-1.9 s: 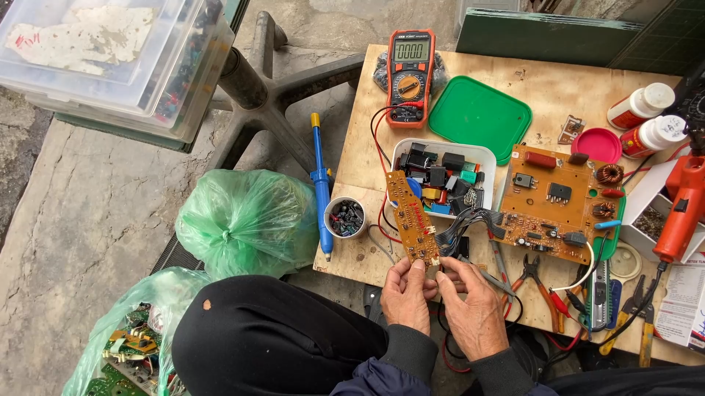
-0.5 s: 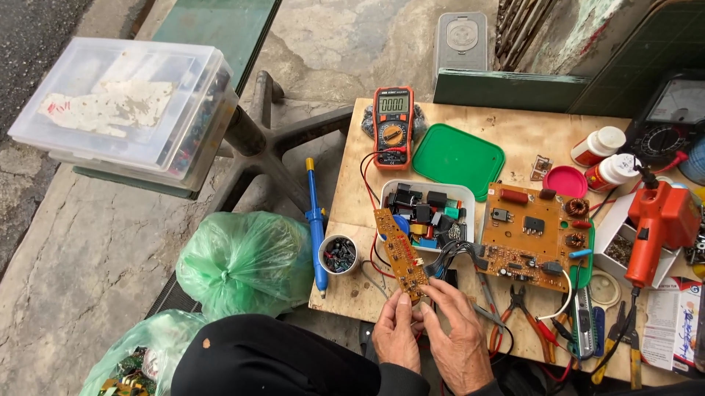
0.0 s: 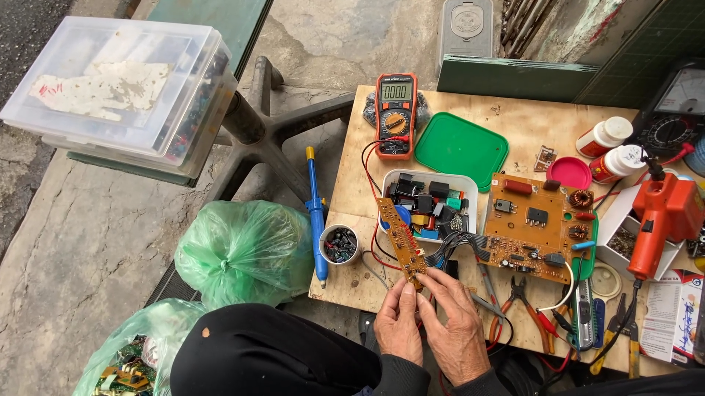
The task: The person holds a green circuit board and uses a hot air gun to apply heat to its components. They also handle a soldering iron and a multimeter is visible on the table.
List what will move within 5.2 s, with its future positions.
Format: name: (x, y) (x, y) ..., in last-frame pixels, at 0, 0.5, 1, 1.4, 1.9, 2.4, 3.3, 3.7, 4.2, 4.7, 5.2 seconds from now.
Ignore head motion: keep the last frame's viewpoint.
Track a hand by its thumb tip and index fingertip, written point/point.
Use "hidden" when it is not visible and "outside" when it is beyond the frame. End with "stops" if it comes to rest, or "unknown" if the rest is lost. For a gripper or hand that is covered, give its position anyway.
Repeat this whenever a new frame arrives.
narrow green and brown circuit board: (401, 242) (431, 227) (451, 226) (450, 227) (449, 228) (447, 228) (409, 240) (406, 244) (405, 248) stops
left hand: (410, 288)/(408, 276) (435, 287)/(444, 266) (463, 295)/(470, 277) (463, 296)/(469, 278) (462, 296)/(469, 278) (462, 296)/(467, 278) (421, 291)/(416, 278) (406, 293)/(404, 281) (400, 295)/(397, 283) stops
right hand: (421, 300)/(419, 274) (453, 285)/(456, 267) (480, 278)/(476, 264) (479, 280)/(476, 265) (477, 280)/(473, 266) (475, 281)/(470, 265) (429, 298)/(426, 278) (429, 299)/(425, 277) (436, 299)/(433, 280) (440, 299)/(436, 280) (425, 304)/(417, 280)

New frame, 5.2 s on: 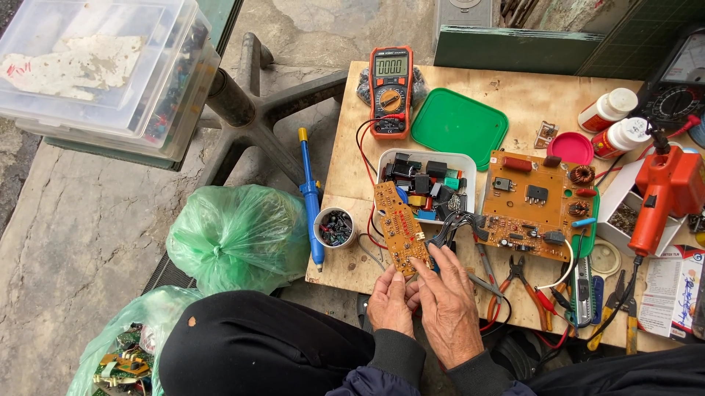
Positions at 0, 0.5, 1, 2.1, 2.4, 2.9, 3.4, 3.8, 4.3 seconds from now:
narrow green and brown circuit board: (402, 230) (402, 228) (403, 228) (403, 228) (401, 228) (404, 229) (410, 215) (435, 192) (438, 188)
left hand: (397, 275)/(396, 266) (400, 276)/(397, 266) (400, 275)/(398, 265) (401, 274)/(399, 266) (400, 273)/(400, 262) (403, 274)/(401, 263) (419, 266)/(418, 248) (428, 238)/(423, 223) (429, 229)/(421, 212)
right hand: (421, 283)/(414, 260) (416, 286)/(408, 261) (415, 283)/(410, 257) (420, 282)/(411, 257) (415, 278)/(412, 251) (418, 284)/(412, 260) (423, 274)/(428, 246) (462, 227)/(465, 218) (452, 233)/(454, 223)

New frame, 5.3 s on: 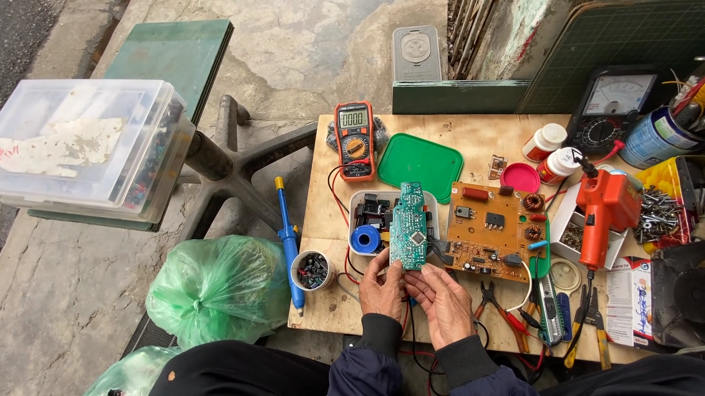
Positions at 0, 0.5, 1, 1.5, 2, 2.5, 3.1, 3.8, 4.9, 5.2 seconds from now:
narrow green and brown circuit board: (410, 227) (408, 226) (398, 226) (387, 230) (377, 234) (368, 238) (367, 241) stops
left hand: (396, 264)/(390, 250) (394, 264)/(391, 249) (387, 265)/(384, 250) (383, 269)/(385, 251) (385, 276)/(381, 263) (384, 285)/(384, 271) (385, 283)/(396, 276) (383, 285)/(395, 279) (391, 302)/(397, 293) (396, 289)/(399, 280)
right hand: (424, 271)/(423, 264) (423, 270)/(423, 260) (410, 276)/(410, 258) (397, 283)/(395, 262) (392, 285)/(388, 269) (388, 290)/(387, 275) (387, 290)/(386, 277) (387, 290)/(388, 276) stops

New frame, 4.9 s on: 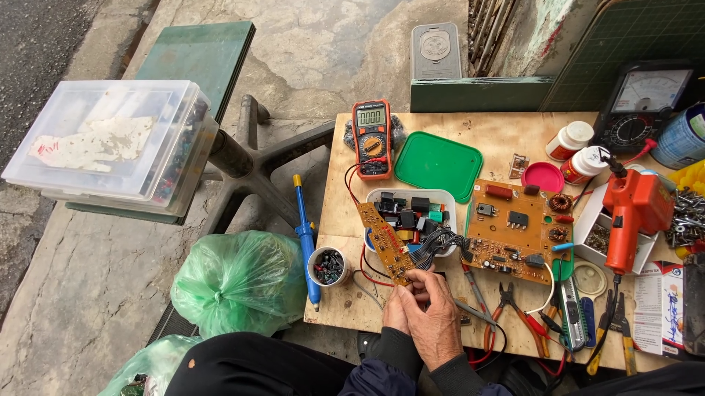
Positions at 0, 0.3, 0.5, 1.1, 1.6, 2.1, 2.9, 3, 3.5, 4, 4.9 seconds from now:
narrow green and brown circuit board: (387, 244) (387, 245) (395, 240) (422, 230) (426, 229) (426, 229) (412, 231) (411, 231) (406, 235) (401, 240) (420, 273)
left hand: (407, 302)/(414, 294) (412, 289)/(416, 280) (417, 281)/(409, 263) (421, 276)/(411, 257) (420, 276)/(412, 256) (420, 276)/(412, 256) (423, 274)/(412, 261) (423, 273)/(412, 261) (413, 274)/(414, 263) (410, 278)/(418, 275) (431, 282)/(410, 265)
right hand: (403, 291)/(406, 276) (402, 289)/(406, 271) (417, 281)/(416, 261) (450, 270)/(446, 251) (452, 271)/(450, 252) (451, 271)/(450, 253) (435, 279)/(433, 263) (434, 279)/(432, 263) (424, 283)/(427, 267) (417, 288)/(422, 275) (448, 313)/(446, 292)

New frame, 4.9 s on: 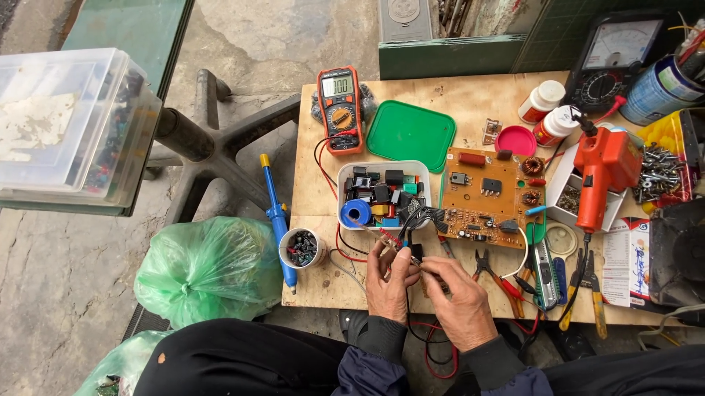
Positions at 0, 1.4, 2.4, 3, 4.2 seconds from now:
narrow green and brown circuit board: (394, 245) (389, 256) (390, 260) stops
magnifying glass with blue and cream handle: (560, 259) (560, 259) (557, 246) (554, 247) (537, 271)
left hand: (405, 254)/(385, 238) (412, 269)/(390, 239) (410, 271)/(389, 243) (416, 272)/(392, 243) (417, 275)/(393, 244)
right hand: (424, 283)/(421, 262) (428, 267)/(422, 265) (565, 278)/(564, 273) (554, 274)/(569, 265) (526, 264)/(528, 285)

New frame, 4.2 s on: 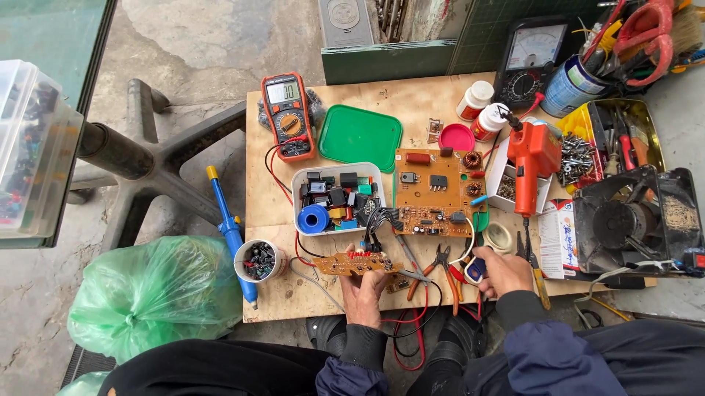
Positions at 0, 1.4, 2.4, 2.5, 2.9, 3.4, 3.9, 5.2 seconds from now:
magnifying glass with blue and cream handle: (486, 256) (403, 302) (399, 305) (399, 304) (399, 304) (399, 303) (398, 304) (491, 248)
left hand: (378, 274)/(353, 247) (371, 269)/(356, 249) (373, 274)/(366, 255) (372, 273)/(362, 253) (372, 273)/(355, 250) (371, 271)/(355, 249) (371, 270)/(366, 258) (358, 276)/(364, 276)
right hand: (476, 252)/(479, 271) (403, 299)/(393, 292) (399, 303)/(387, 298) (399, 303)/(385, 303) (397, 303)/(383, 306) (396, 303)/(382, 302) (395, 302)/(381, 301) (409, 285)/(406, 267)

